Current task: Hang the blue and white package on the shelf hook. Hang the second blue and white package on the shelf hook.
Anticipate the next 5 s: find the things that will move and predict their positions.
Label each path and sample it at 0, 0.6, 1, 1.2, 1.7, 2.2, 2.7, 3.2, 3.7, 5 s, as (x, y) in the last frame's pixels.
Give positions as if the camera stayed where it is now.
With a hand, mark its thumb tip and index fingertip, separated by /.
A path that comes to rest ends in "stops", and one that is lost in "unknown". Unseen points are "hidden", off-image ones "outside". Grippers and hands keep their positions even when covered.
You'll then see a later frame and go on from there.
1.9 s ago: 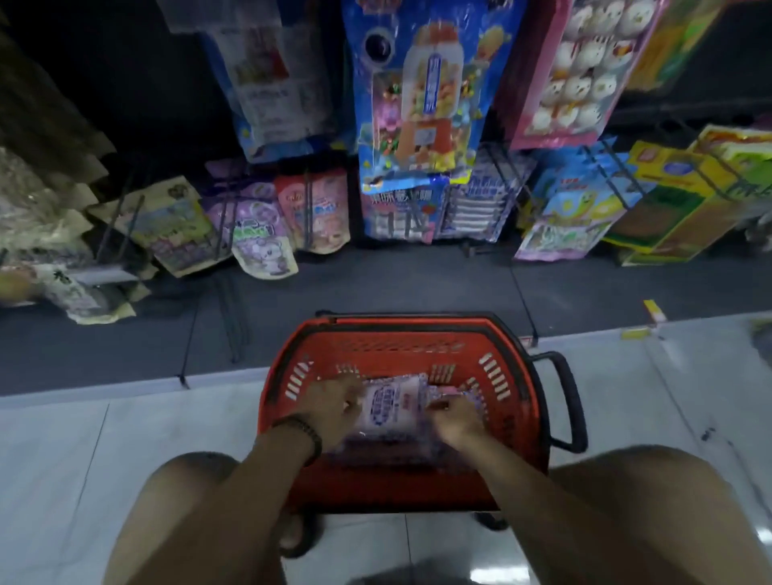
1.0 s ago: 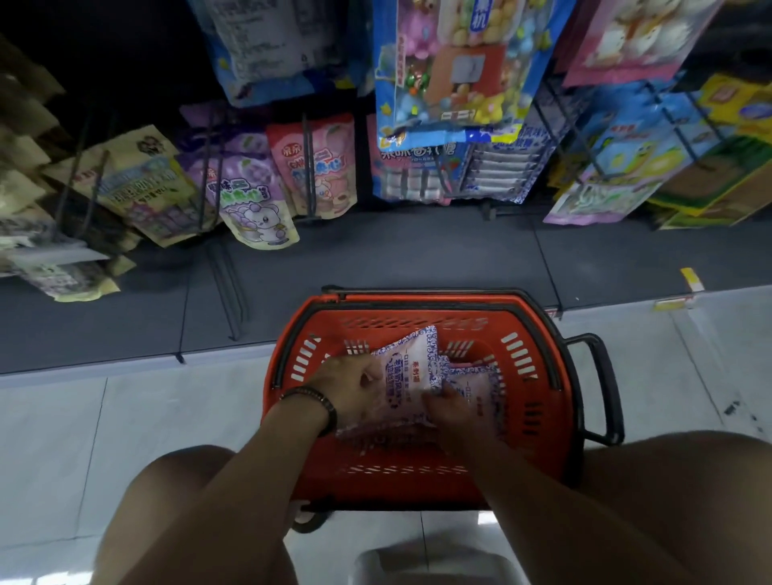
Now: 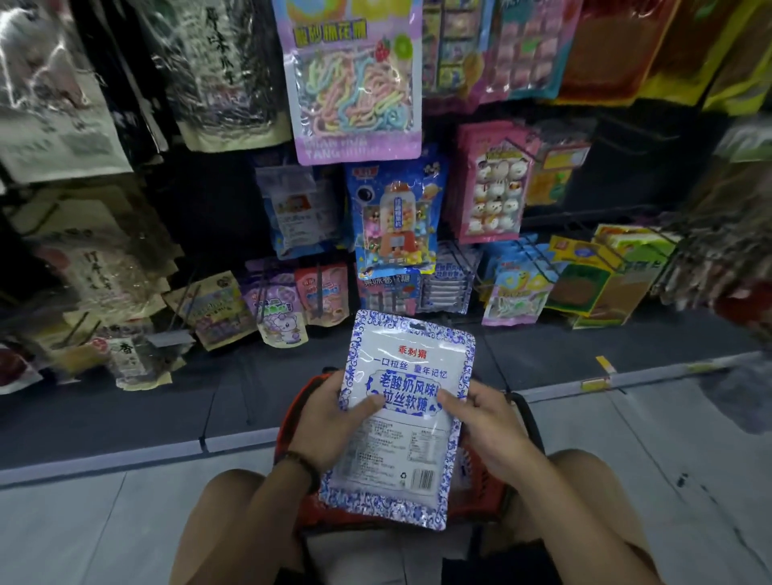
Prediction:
blue and white candy package: (399, 417) (381, 363) (409, 368) (426, 343) (472, 316) (469, 325) (475, 325) (470, 328) (455, 293) (453, 290)
left hand: (378, 396)/(376, 377) (394, 395)/(385, 375) (391, 367)/(390, 353) (409, 346)/(410, 341) (453, 318)/(455, 313) (457, 309)/(445, 330) (464, 301)/(465, 308) (452, 296)/(451, 320) (439, 274)/(424, 296) (365, 435)/(364, 434)
right hand: (438, 396)/(432, 387) (399, 395)/(390, 386) (447, 350)/(452, 336) (464, 337)/(469, 333) (499, 320)/(502, 322) (489, 308)/(491, 308) (494, 309)/(500, 301) (490, 307)/(503, 300) (462, 306)/(473, 296) (410, 455)/(415, 463)

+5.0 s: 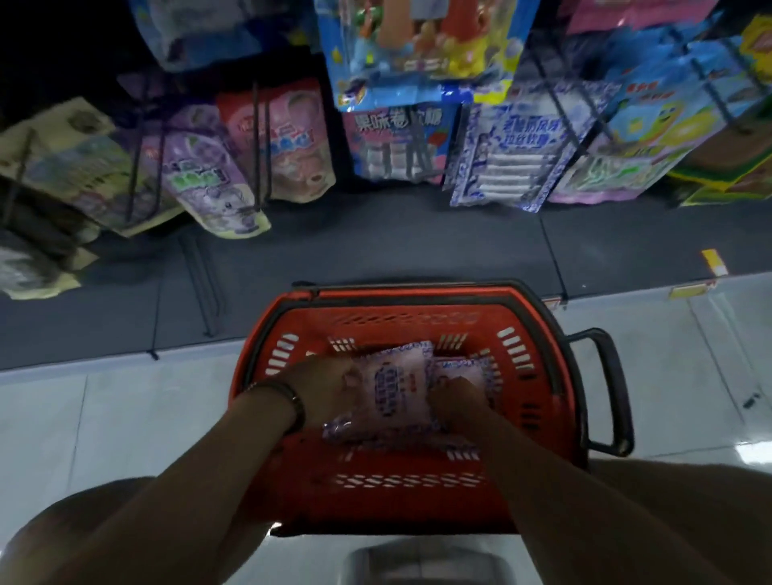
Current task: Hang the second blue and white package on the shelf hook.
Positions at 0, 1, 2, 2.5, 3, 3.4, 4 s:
blue and white candy package: (380, 392) (376, 368) (398, 310) (447, 335) (525, 231) (541, 220) (537, 214)
left hand: (359, 393)/(359, 386) (350, 405)/(358, 371) (440, 528)/(420, 485) (411, 431)/(422, 395) (524, 252)/(480, 217) (541, 203)/(553, 216) (540, 172)/(490, 185)
right hand: (425, 396)/(431, 399) (430, 383)/(420, 374) (428, 529)/(403, 511) (584, 363)/(627, 364) (648, 242)/(658, 244) (662, 178)/(631, 183) (619, 174)/(647, 163)

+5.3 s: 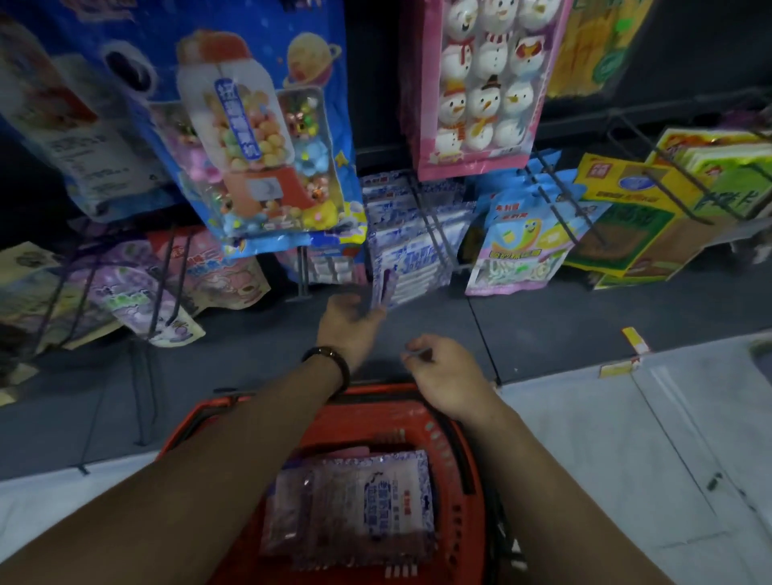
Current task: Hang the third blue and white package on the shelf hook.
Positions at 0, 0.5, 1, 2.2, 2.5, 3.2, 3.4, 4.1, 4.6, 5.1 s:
blue and white candy package: (364, 507) (361, 506) (355, 503) (300, 487) (313, 466) (303, 472) (309, 457) (415, 324) (437, 311) (440, 308)
left hand: (388, 306)/(363, 308) (278, 500)/(283, 495) (291, 490)/(297, 476) (166, 576)/(182, 545) outside outside outside/(123, 566) (378, 339)/(354, 360) (415, 292)/(409, 321) (414, 275)/(393, 290)
right hand: (403, 353)/(404, 352) (376, 481)/(383, 494) (388, 512)/(400, 509) (294, 577)/(298, 540) (300, 575)/(304, 534) (324, 523)/(387, 469) (322, 531)/(400, 510) (472, 325)/(481, 338) (488, 269)/(502, 272) (467, 279)/(511, 256)

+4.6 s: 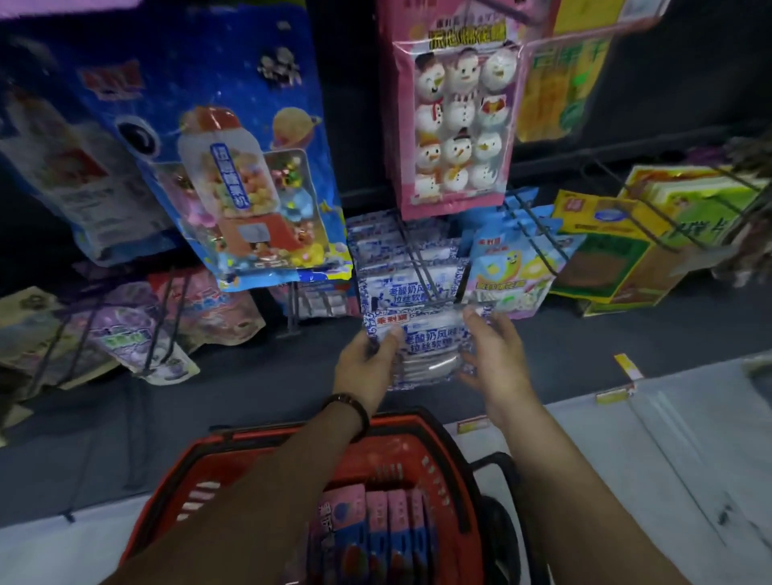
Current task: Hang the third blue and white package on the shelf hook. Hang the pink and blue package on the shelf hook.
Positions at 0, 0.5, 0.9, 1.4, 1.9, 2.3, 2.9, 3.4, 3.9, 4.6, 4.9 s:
blue and white candy package: (425, 345) (427, 342) (420, 342) (412, 316) stops
pink and blue candy package: (328, 539) (328, 539) (328, 539) (328, 539) (328, 539) (320, 547) (315, 541) (298, 554) (241, 548) (203, 541) (240, 528)
left hand: (398, 328)/(394, 357) (398, 311)/(380, 326) (388, 303)/(377, 320) (374, 282)/(354, 296) (276, 506)/(278, 508) (257, 531)/(264, 510) (252, 526)/(258, 509) outside/(217, 550) outside outside outside
right hand: (467, 305)/(483, 306) (446, 315)/(490, 291) (433, 330)/(455, 296) (411, 342)/(430, 313) (330, 461)/(337, 471) (341, 544)/(355, 522) (329, 553)/(325, 557) (284, 567)/(279, 577) outside outside (245, 552)/(251, 503)

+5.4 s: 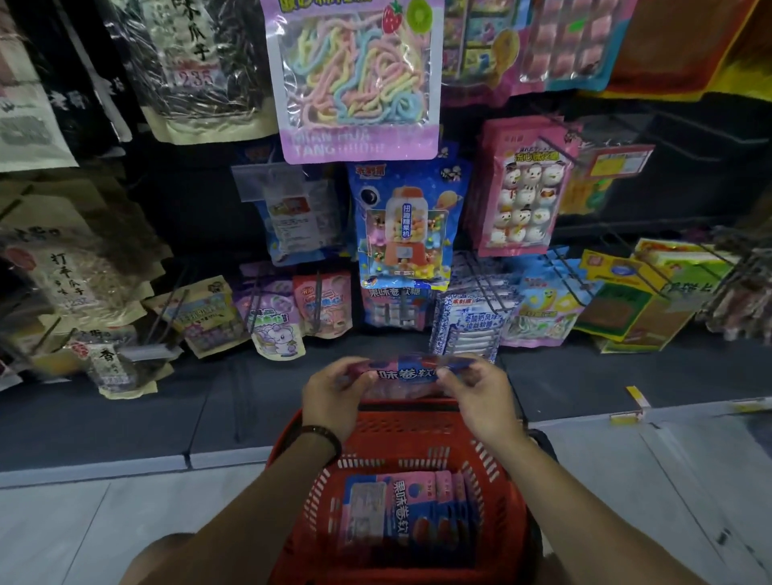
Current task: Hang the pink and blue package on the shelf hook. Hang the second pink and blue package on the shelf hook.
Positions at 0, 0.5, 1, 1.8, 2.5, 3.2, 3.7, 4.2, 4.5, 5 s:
pink and blue candy package: (405, 376) (406, 362) (405, 351) (400, 322) (399, 313) stops
pink and blue candy package: (391, 511) (391, 511) (391, 511) (391, 511) (385, 499) (374, 499) (378, 481) (383, 466) (387, 460) (380, 448)
left hand: (375, 375)/(377, 366) (385, 341)/(393, 344) (380, 326)/(384, 329) (380, 295)/(370, 312) (375, 456)/(374, 457) (371, 454)/(365, 454) (356, 489)/(361, 449) (360, 448)/(363, 433) (358, 448)/(350, 434) (385, 463)/(381, 440)
right hand: (441, 373)/(441, 371) (439, 338)/(432, 342) (433, 319)/(428, 334) (411, 350)/(408, 351) (424, 484)/(435, 485) (404, 506)/(406, 503) (398, 463)/(403, 466) (413, 439)/(415, 418) (419, 450)/(414, 436) (387, 451)/(378, 445)

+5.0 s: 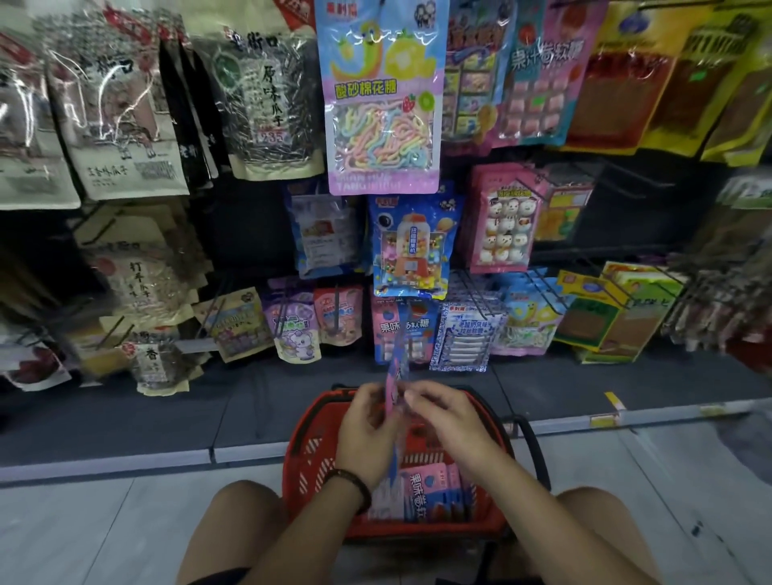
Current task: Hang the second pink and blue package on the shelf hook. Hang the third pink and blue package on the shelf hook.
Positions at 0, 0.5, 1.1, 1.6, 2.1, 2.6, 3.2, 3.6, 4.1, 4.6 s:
pink and blue candy package: (396, 404) (410, 393) (413, 351) (414, 347) (410, 335) (407, 326) stops
pink and blue candy package: (413, 493) (413, 493) (413, 493) (413, 493) (413, 493) (413, 493) (413, 493) (406, 479) (404, 479) (398, 454)
left hand: (401, 410)/(398, 393) (382, 381)/(386, 369) (388, 351)/(393, 347) (391, 335)/(398, 340) (385, 324)/(395, 331) (381, 314)/(390, 321) (392, 394)/(392, 396) (393, 442)/(391, 443) (390, 435)/(385, 437) (383, 456)/(378, 430)
right hand: (403, 397)/(396, 395) (441, 372)/(444, 365) (438, 348)/(437, 345) (437, 337)/(434, 336) (435, 314)/(435, 338) (429, 321)/(430, 314) (426, 403)/(428, 409) (434, 489)/(452, 470) (429, 496)/(433, 499) (426, 450)/(422, 454)

